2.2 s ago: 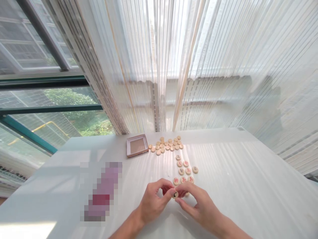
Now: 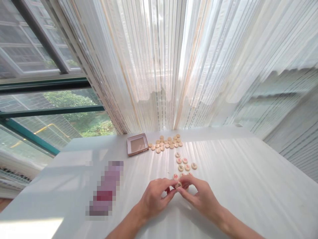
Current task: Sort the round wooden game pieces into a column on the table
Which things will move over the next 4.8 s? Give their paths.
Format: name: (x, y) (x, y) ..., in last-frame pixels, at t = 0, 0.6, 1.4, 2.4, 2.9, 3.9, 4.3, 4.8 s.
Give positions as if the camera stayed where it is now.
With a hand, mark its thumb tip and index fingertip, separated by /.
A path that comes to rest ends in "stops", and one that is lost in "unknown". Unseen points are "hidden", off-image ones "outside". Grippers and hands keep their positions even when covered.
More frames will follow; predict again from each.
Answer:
left hand: (176, 191)/(179, 184) (176, 191)/(179, 184) (173, 189)/(176, 179) (172, 185)/(173, 186) (171, 187)/(174, 182) (174, 193)/(177, 184) (176, 195)/(180, 189) (174, 193)/(177, 184)

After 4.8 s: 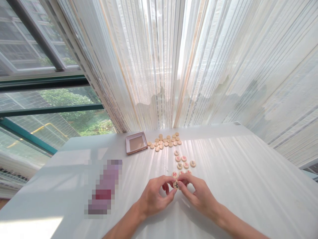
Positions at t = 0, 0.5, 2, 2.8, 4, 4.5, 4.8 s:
round wooden chess piece with black 士 character: (176, 185) (175, 181) (173, 181) (178, 186) (190, 159) (175, 160) (169, 160)
left hand: (174, 191)/(177, 182) (173, 188)/(175, 178) (170, 182)/(172, 180) (175, 193)/(179, 186) (166, 178)/(168, 176) stops
right hand: (179, 182)/(177, 186) (180, 187)/(174, 179) (178, 186)/(174, 183) (176, 188)/(177, 189) (192, 161)/(192, 157) (175, 156)/(175, 159) (169, 156)/(169, 159)

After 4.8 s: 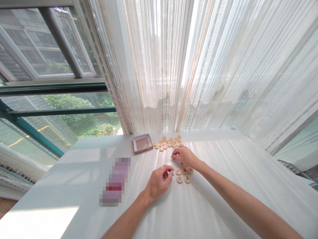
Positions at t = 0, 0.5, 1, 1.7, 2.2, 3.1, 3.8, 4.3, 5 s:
round wooden chess piece with black 卒 character: (181, 144) (181, 144) (181, 144) (181, 144) (182, 143) (189, 146) (175, 171) (176, 173) (177, 173)
left hand: (171, 172)/(174, 171) (171, 171)/(173, 170) (169, 169)/(172, 169) (170, 169)/(172, 169) (169, 169)/(172, 169) (170, 169)/(173, 169) (174, 173)/(174, 172) (176, 175)/(177, 174) (175, 179)/(178, 172)
right hand: (172, 155)/(172, 157) (175, 152)/(175, 155) (182, 158)/(174, 160) (186, 155)/(177, 155) (189, 146)/(180, 143) (188, 146)/(188, 147) (178, 172)/(174, 171) (182, 176)/(176, 172) (182, 174)/(178, 174)

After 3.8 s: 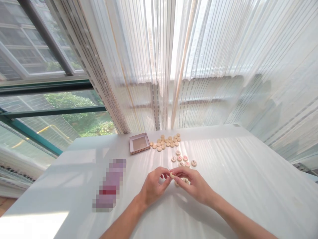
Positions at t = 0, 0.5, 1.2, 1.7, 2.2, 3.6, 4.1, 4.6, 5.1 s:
left hand: (171, 176)/(171, 175) (173, 179)/(174, 177) (172, 183)/(175, 175) (171, 180)/(173, 176) stops
right hand: (174, 176)/(170, 175) (179, 181)/(173, 176) (180, 178)/(175, 178) (180, 181)/(175, 178) (179, 182)/(175, 179) (178, 181)/(175, 177) (180, 179)/(175, 174) stops

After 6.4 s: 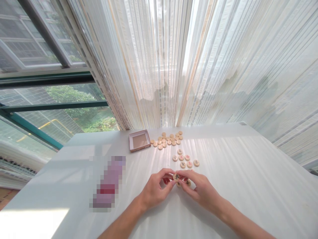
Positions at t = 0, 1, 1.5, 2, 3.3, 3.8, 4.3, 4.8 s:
left hand: (175, 181)/(176, 174) (176, 185)/(179, 179) (173, 181)/(175, 175) (173, 178)/(173, 179) (176, 188)/(180, 182) (175, 183)/(175, 175) (174, 180)/(174, 175) (173, 177)/(173, 179)
right hand: (182, 181)/(175, 174) (180, 178)/(178, 180) (180, 182)/(177, 180) (179, 185)/(174, 182) (179, 181)/(179, 184) (181, 179)/(177, 179) (178, 181)/(175, 179) (179, 184)/(174, 180)

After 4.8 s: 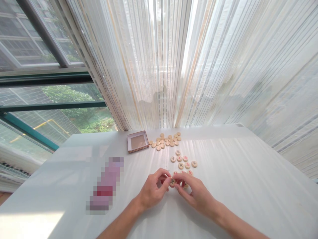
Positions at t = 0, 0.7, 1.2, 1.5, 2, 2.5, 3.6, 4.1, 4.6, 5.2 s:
left hand: (171, 178)/(171, 180) (174, 186)/(174, 178) (174, 191)/(177, 182) (174, 191)/(177, 182) (174, 186)/(175, 178) (173, 183)/(173, 179) (174, 185)/(174, 177) (175, 189)/(177, 181) (174, 187)/(176, 179) (173, 179)/(171, 177)
right hand: (177, 185)/(172, 181) (179, 182)/(175, 181) (176, 183)/(177, 186) (178, 181)/(177, 185) (180, 182)/(175, 181) (178, 186)/(173, 182) (180, 182)/(174, 181) (176, 182)/(178, 187) (179, 179)/(175, 181) (181, 179)/(175, 178)

